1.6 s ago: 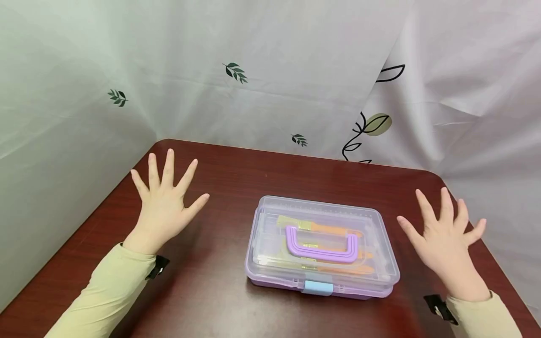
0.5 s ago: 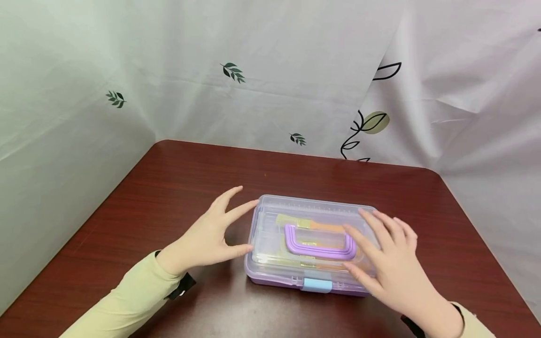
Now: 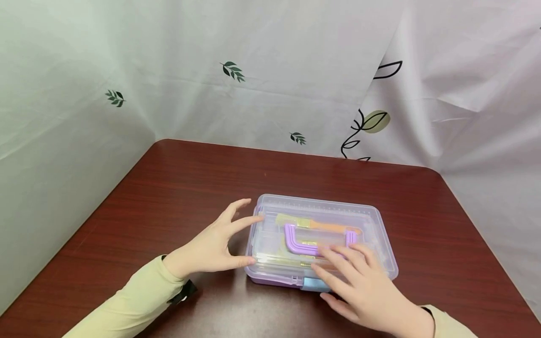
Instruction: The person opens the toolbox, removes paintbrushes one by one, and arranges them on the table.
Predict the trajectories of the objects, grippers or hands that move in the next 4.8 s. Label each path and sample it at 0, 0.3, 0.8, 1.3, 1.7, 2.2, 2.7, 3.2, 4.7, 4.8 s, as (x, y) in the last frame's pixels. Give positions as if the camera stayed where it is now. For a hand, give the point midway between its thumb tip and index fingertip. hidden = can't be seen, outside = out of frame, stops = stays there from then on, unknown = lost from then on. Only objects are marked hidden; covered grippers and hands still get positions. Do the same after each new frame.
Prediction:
right hand: (316, 284) (311, 297) (313, 295) stops

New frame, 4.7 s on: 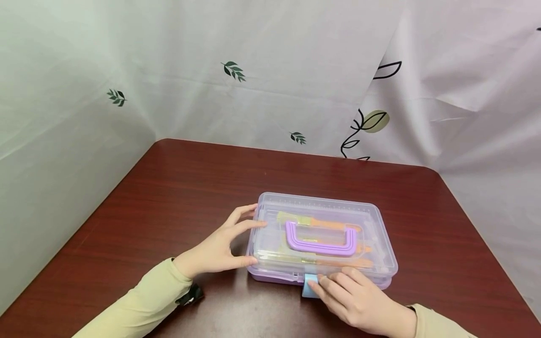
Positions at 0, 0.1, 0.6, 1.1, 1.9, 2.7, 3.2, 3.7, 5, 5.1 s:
right hand: (316, 291) (317, 291) (323, 285) (322, 284) (314, 320) (309, 315) (310, 308) (316, 309) (366, 260) (366, 261)

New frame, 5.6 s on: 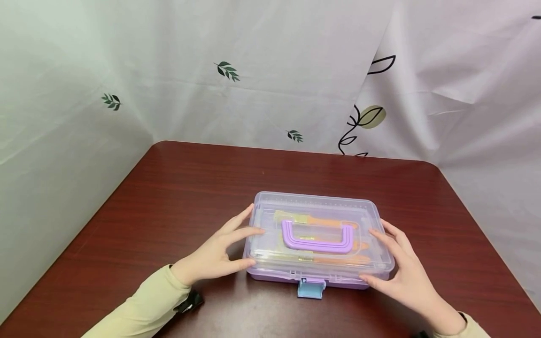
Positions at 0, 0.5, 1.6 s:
right hand: (364, 258) (365, 253) (389, 245)

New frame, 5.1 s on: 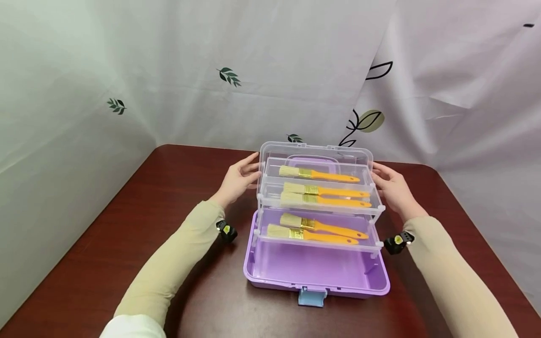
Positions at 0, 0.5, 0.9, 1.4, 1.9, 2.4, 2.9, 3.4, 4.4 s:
left hand: (256, 162) (256, 163) (257, 164) (257, 169) (258, 171) (258, 172) (257, 176) (257, 177) (250, 172)
right hand: (366, 167) (365, 169) (364, 171) (362, 178) (361, 181) (361, 184) (359, 188) (360, 189) (370, 185)

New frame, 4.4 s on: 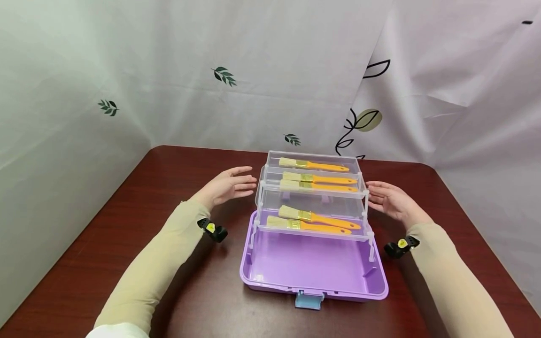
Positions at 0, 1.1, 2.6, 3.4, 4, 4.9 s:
left hand: (246, 173) (259, 190) (263, 201) stops
right hand: (368, 185) (352, 157) (318, 163) (317, 166) (318, 166) (320, 161)

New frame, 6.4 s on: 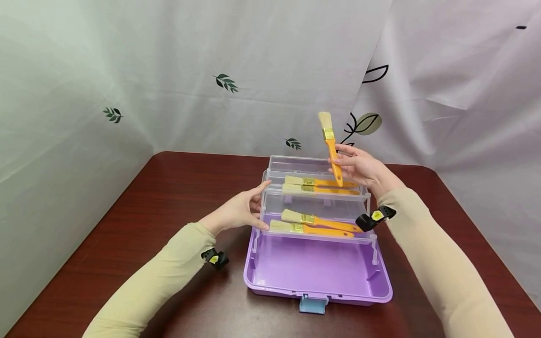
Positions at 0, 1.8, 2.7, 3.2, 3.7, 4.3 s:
orange-handled paintbrush: (332, 149) hidden hidden (404, 223) (398, 223) (397, 224)

